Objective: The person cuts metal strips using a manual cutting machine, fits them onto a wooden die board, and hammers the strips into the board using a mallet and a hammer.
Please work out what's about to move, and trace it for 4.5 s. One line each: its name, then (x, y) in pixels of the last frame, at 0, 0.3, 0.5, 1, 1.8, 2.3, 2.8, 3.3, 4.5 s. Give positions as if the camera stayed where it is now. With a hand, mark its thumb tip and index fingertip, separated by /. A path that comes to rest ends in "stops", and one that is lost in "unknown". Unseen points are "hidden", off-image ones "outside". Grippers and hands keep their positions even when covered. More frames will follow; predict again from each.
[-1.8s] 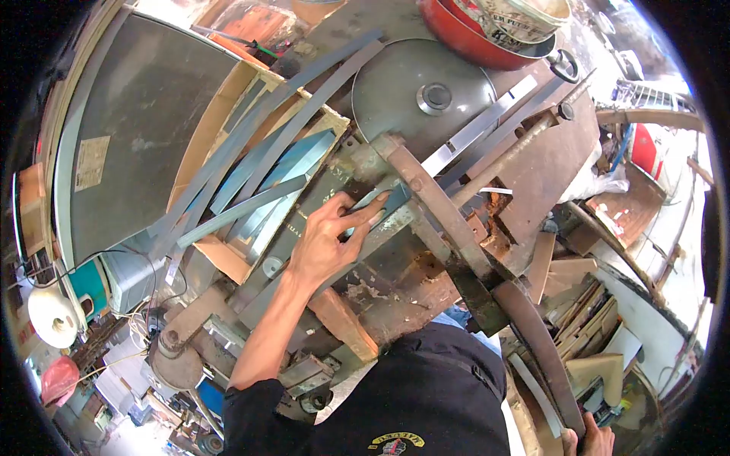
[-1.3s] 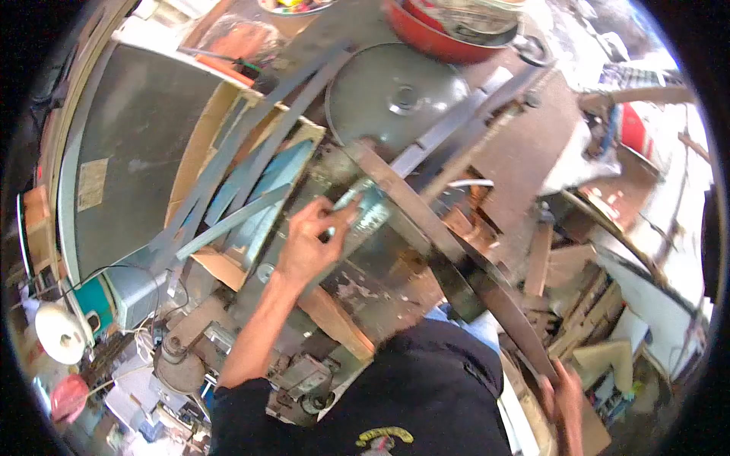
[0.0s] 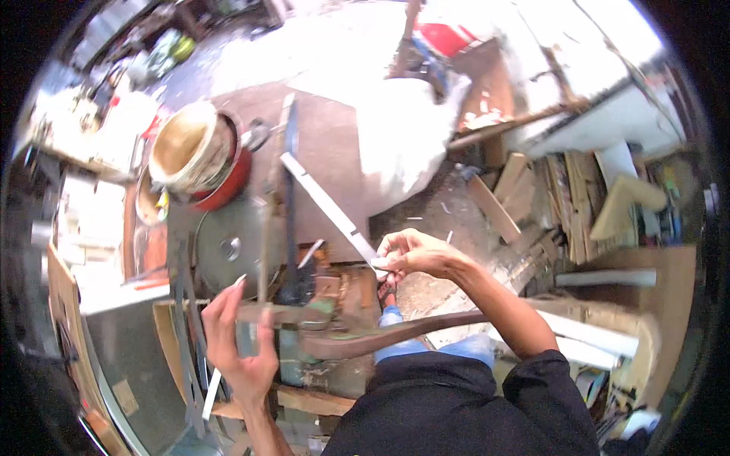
long notched metal strip: (333, 212) (488, 264) (575, 363) outside outside outside outside stops
left hand: (262, 315)/(241, 285) (498, 331)/(529, 310) (579, 372)/(591, 366) outside outside outside outside stops
right hand: (380, 265)/(382, 262) (536, 349)/(526, 342) (618, 383)/(609, 368) outside outside outside outside outside outside

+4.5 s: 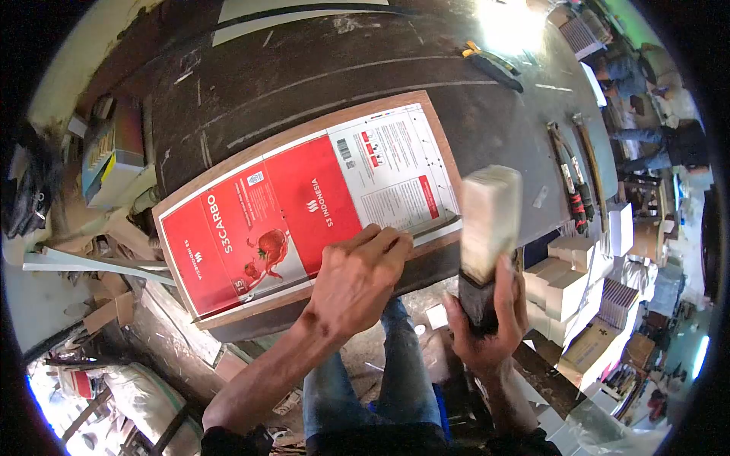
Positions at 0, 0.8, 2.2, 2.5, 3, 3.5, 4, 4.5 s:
long notched metal strip: (415, 237) (356, 253) (338, 262) stops
wooden die board with red and white print: (306, 205) (306, 205) (306, 205) (318, 200) (289, 221) (302, 211) (337, 204) (330, 202)
black-taped block mallet with pale tip: (487, 245) (447, 239) (385, 304) (329, 303) (329, 315) (406, 264) (546, 233) (540, 31)
left hand: (389, 264)/(399, 237) (324, 278)/(339, 254) (241, 353)/(224, 347) (242, 349)/(248, 351) (249, 356)/(213, 335) (263, 333)/(239, 322) (376, 368)/(340, 340) (396, 375)/(361, 314)
right hand: (448, 292)/(483, 245) (434, 286)/(462, 228) (353, 365)/(396, 318) (317, 355)/(341, 306) (317, 371)/(339, 324) (383, 321)/(433, 282) (549, 283)/(583, 219) (578, 18)/outside

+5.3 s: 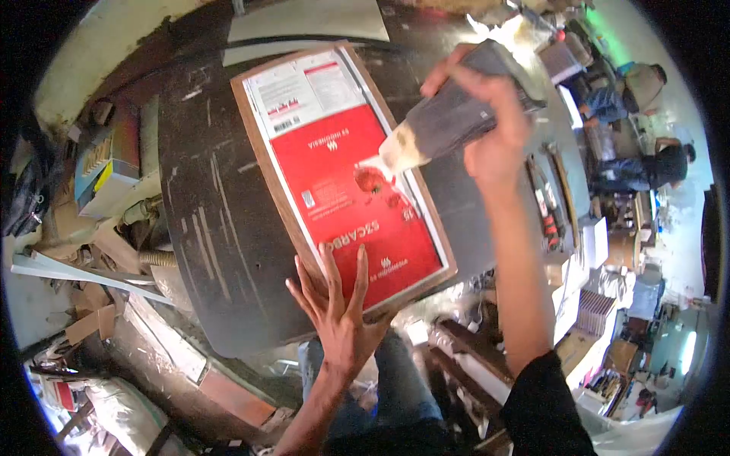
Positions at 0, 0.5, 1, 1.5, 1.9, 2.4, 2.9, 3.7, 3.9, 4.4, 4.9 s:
wooden die board with red and white print: (344, 180) (379, 192) (379, 192) (350, 183) (344, 240) (349, 264) (370, 266) (387, 259) (369, 230) stops
black-taped block mallet with pale tip: (456, 114) (541, 254) (514, 242) (458, 114) (494, 167) (325, 151) (310, 144) (417, 161) (430, 138) (259, 104) (490, 159)
left hand: (390, 310)/(365, 253) (395, 306)/(367, 250) (443, 311)/(422, 275) (310, 115)/(240, 50) (286, 244)/(223, 203) (316, 306)/(256, 276) (381, 334)/(335, 280) (436, 337)/(456, 300) (436, 314)/(453, 276) (431, 292)/(439, 259) (438, 297)/(449, 254)
right hand: (464, 99)/(445, 62) (506, 257)/(526, 197) (519, 273)/(533, 205) (461, 85)/(444, 76) (582, 155)/(471, 73) (252, 144)/(250, 106) (227, 131)/(235, 134) (353, 170)/(357, 147) (424, 101)/(385, 67) (172, 121)/(194, 120) (482, 132)/(472, 98)

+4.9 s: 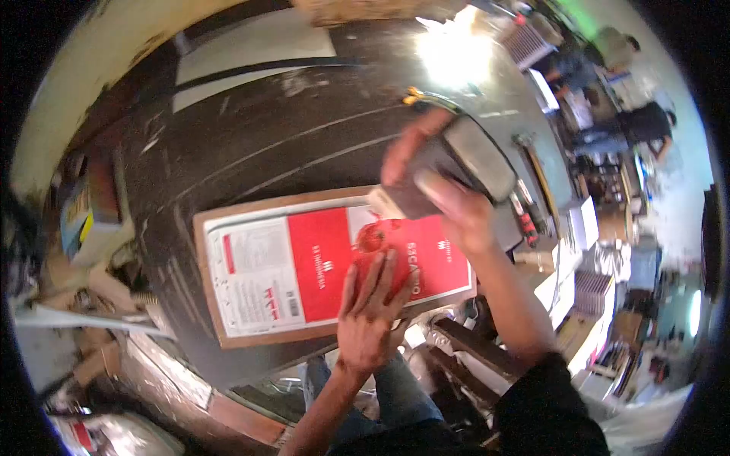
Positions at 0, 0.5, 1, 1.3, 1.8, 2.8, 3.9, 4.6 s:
wooden die board with red and white print: (333, 262) (333, 262) (333, 262) (340, 258) (292, 222) (376, 234) stops
black-taped block mallet with pale tip: (439, 177) (533, 155) (496, 127) (498, 123) (498, 123) (531, 105) (472, 293) (433, 89)
left hand: (408, 316)/(414, 274) (408, 312)/(416, 274) (482, 242)/(456, 207) (478, 236)/(456, 199) (438, 327)/(426, 279) (338, 274)/(305, 247) (339, 244)/(282, 225) (324, 299)/(306, 266)
right hand: (409, 162)/(401, 122) (573, 165)/(551, 120) (498, 134)/(499, 115) (467, 188)/(464, 178) (445, 279)/(452, 275) (531, 124)/(520, 98) (495, 348)/(485, 278) (427, 91)/(413, 70)

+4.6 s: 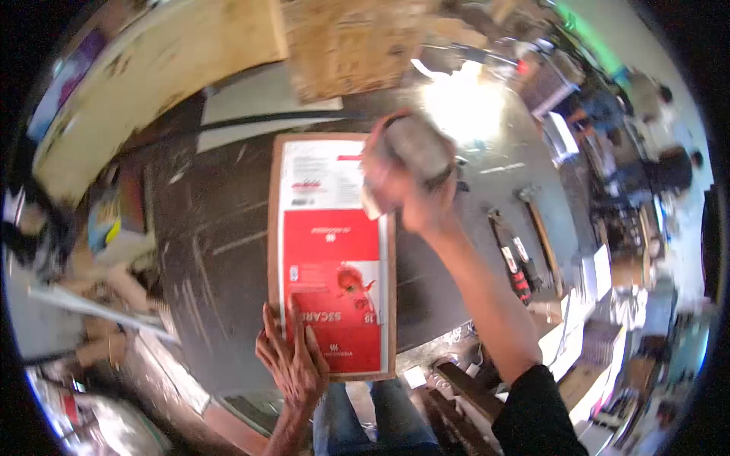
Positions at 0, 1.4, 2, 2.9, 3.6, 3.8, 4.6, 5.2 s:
wooden die board with red and white print: (333, 260) (333, 260) (333, 260) (333, 260) (333, 260) (359, 284) (328, 259) (328, 259)
black-taped block mallet with pale tip: (405, 162) (481, 170) stops
wooden-handled hammer: (540, 234) (479, 363) (473, 362) (486, 372) (478, 358) (494, 350) (472, 277) (472, 277)
left hand: (305, 337)/(293, 307) (445, 351)/(460, 328) (443, 350)/(454, 328) (452, 350)/(467, 322) (453, 361)/(470, 323) (438, 369)/(460, 333) (381, 362)/(362, 304) (384, 393)/(364, 345)
right hand: (374, 179)/(379, 149) (479, 364)/(466, 375) (473, 364)/(460, 367) (487, 374)/(471, 385) (475, 361)/(462, 371) (492, 351)/(478, 361) (414, 307)/(410, 293) (416, 352)/(413, 352)

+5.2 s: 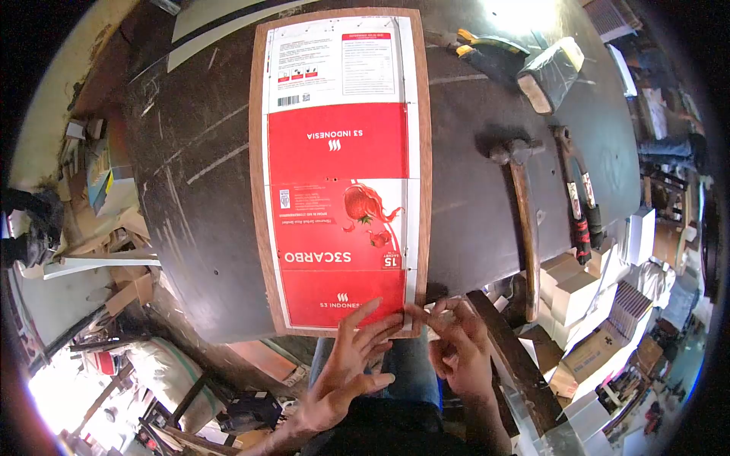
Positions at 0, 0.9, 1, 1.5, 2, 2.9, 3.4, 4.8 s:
wooden die board with red and white print: (340, 177) (340, 177) (340, 177) (340, 177) (340, 177) (337, 201) (335, 244) (343, 235)
yellow and black cutting pliers: (485, 51) (485, 51) (485, 51) (485, 51) (485, 51) (485, 51) (472, 4) (473, 211)
left hand: (388, 377)/(373, 299) (374, 170)/(349, 124) (387, 148)/(361, 98) (358, 80)/(345, 73) (396, 92)/(376, 64) (334, 61)/(313, 26) (275, 226)/(232, 190) (334, 354)/(318, 344)
right hand: (440, 317)/(438, 314) (456, 162)/(466, 145) (461, 166)/(471, 148) (464, 165)/(468, 155) (465, 162)/(472, 152) (464, 138)/(471, 117) (482, 18)/(481, 0) (468, 193)/(441, 163)

